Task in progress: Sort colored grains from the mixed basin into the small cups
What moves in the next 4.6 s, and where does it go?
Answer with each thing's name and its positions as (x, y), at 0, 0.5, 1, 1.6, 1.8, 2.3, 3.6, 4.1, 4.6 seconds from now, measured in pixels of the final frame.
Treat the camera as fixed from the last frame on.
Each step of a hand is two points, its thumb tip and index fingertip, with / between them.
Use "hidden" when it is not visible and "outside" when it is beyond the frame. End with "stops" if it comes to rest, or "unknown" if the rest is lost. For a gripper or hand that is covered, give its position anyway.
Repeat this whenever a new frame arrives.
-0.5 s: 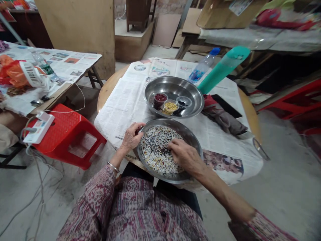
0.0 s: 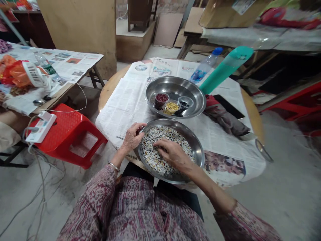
right hand: (159, 147)/(154, 147) (164, 159)/(157, 158) (158, 156)/(153, 157) (167, 152)/(161, 148) (156, 142)/(150, 138) (149, 155)/(147, 149) (153, 140)/(151, 136) (164, 151)/(162, 147) (164, 145)/(160, 144)

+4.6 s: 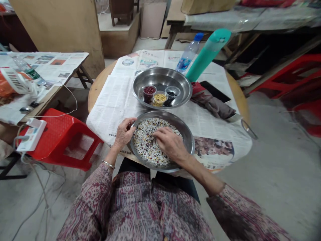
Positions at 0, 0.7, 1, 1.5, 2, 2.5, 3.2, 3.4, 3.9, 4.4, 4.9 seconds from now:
steel basin of mixed grains: (162, 142) (161, 141) (161, 141) (161, 142) (160, 140) (164, 139) (167, 139) stops
left hand: (133, 128)/(137, 120) (133, 128)/(137, 121) (133, 128)/(137, 121) (133, 128)/(137, 121) (133, 126)/(136, 120) (152, 157)/(165, 147) (156, 128)/(157, 120) (159, 138)/(159, 127) (175, 154)/(179, 152) (159, 136)/(160, 130) (167, 137)/(169, 138)
right hand: (155, 137)/(151, 137) (140, 141)/(137, 141) (159, 145)/(153, 144) (159, 136)/(151, 135) (167, 147)/(162, 145) (180, 149)/(177, 146) (188, 150)/(186, 140) (187, 151)/(185, 140) (190, 151)/(189, 139) stops

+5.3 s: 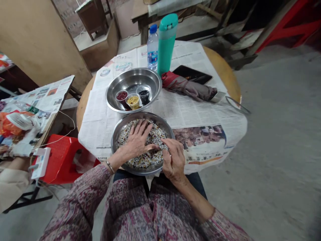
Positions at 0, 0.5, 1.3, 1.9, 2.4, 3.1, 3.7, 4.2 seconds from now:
left hand: (158, 146)/(153, 125) (161, 162)/(168, 144) (155, 135)/(147, 120) (140, 154)/(143, 154) (148, 156)/(151, 148) (146, 152)/(148, 155) (137, 148)/(136, 134) (140, 135)/(147, 133)

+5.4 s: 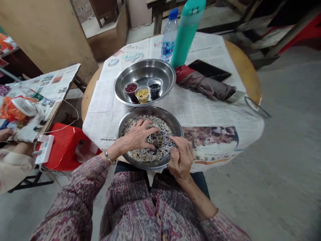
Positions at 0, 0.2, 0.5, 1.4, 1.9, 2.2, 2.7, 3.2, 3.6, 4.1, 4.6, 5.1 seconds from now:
left hand: (153, 144)/(157, 131) (151, 143)/(156, 145) (139, 151)/(139, 154) (151, 150)/(157, 146) (138, 129)/(142, 127) (145, 153)/(146, 137) (153, 137)/(157, 138) (141, 136)/(143, 131) (157, 140)/(159, 124) (148, 126)/(151, 126) (163, 158)/(165, 133) (158, 142)/(157, 124)

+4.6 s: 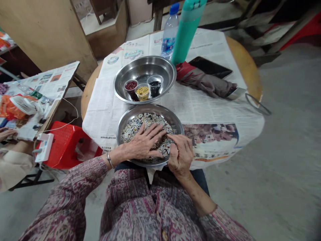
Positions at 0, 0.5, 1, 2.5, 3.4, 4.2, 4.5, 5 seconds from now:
left hand: (163, 155)/(166, 131) (159, 140)/(157, 121) (147, 143)/(135, 126) (125, 121)/(126, 119) stops
right hand: (173, 146)/(167, 136) (173, 146)/(167, 136) (172, 146)/(166, 137) (136, 128)/(134, 128) (150, 130)/(148, 127) (152, 139)/(150, 135) (136, 137)/(131, 136) (126, 142)/(128, 142)

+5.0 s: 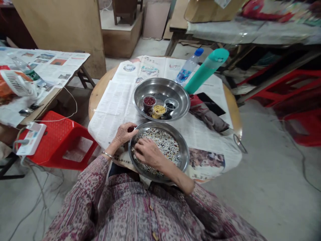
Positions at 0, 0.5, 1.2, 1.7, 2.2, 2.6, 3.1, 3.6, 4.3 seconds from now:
left hand: (137, 130)/(137, 128) (138, 130)/(137, 129) (138, 130)/(137, 128) (137, 130)/(137, 129) (137, 130)/(134, 132) stops
right hand: (136, 151)/(137, 152) (161, 144)/(161, 139) (155, 155)/(150, 153) (154, 145)/(147, 140) (152, 141)/(148, 141) (155, 109)/(152, 110) (149, 101)/(147, 102) (149, 100)/(148, 102) (143, 160)/(142, 164)

